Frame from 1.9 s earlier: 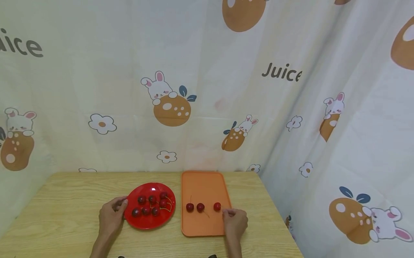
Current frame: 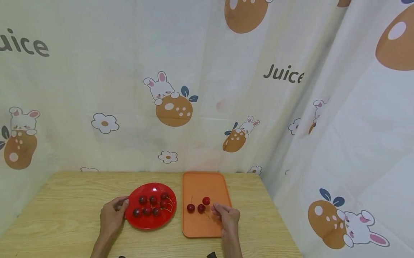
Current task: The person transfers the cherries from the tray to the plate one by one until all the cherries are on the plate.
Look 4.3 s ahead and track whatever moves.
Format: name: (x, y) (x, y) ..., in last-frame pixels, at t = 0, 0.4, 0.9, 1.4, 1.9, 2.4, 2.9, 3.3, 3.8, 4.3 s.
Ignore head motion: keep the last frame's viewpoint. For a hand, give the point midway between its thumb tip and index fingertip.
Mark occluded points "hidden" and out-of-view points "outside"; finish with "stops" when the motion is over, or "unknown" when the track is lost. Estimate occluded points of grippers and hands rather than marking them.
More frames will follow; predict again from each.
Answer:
bright red cherry: (206, 201) (200, 198) (192, 196) (181, 195) (172, 191) (167, 192) (164, 193) (161, 193) stops
right hand: (221, 200) (215, 198) (207, 196) (197, 194) (187, 190) (183, 189) (178, 189) (174, 188) (172, 188) (172, 191)

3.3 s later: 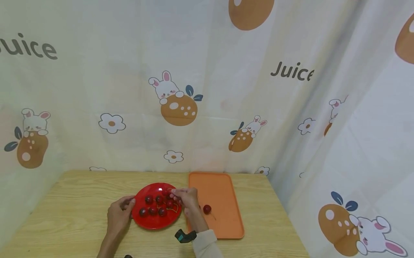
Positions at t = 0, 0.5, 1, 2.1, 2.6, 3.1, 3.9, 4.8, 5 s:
right hand: (180, 188) (178, 188) (177, 191) (183, 192) (196, 191) (208, 193) (224, 202) (221, 216) (221, 216)

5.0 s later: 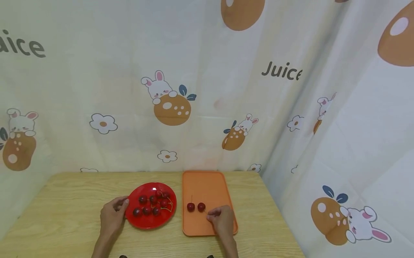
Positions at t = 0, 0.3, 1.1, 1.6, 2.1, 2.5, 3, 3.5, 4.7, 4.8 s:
dark red cherry: (201, 207) (201, 207) (203, 204) (202, 197) (198, 192) (193, 189) (185, 187) (179, 185) (158, 186) (157, 186)
right hand: (214, 212) (215, 211) (217, 208) (216, 201) (211, 196) (207, 192) (201, 189) (195, 187) (176, 185) (175, 185)

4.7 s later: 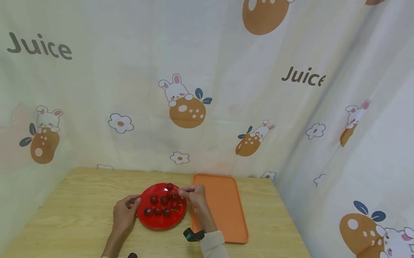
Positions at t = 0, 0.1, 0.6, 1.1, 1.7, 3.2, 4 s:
dark red cherry: (169, 187) (168, 188) (164, 189) (163, 190) (163, 193) stops
right hand: (187, 188) (186, 188) (181, 188) (180, 188) (178, 189) (185, 189) (206, 187)

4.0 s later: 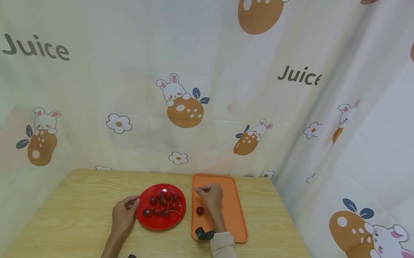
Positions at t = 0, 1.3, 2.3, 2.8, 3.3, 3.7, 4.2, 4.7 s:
dark red cherry: (200, 211) (200, 211) (200, 202) (194, 195) (187, 193) (181, 191) (174, 190) (163, 191)
right hand: (205, 187) (208, 196) (209, 190) (204, 186) (199, 185) (193, 183) (185, 183) (175, 181)

